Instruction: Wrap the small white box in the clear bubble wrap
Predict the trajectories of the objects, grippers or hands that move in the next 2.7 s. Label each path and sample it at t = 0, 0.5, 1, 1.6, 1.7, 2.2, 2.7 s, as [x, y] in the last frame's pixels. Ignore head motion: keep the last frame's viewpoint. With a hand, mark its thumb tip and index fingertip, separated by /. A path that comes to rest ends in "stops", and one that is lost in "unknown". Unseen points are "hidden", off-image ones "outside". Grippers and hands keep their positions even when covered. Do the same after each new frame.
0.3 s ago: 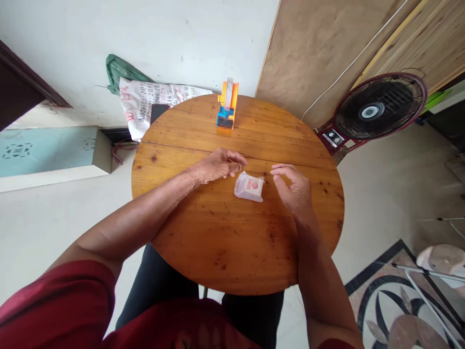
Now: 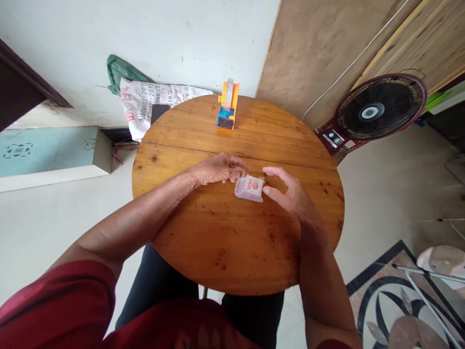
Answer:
right hand: [265, 187]/[262, 172] [254, 196]/[252, 172] [257, 193]/[253, 172] [257, 184]/[256, 179] [257, 183]/[256, 180] [254, 186]/[253, 180] [259, 179]/[252, 181]

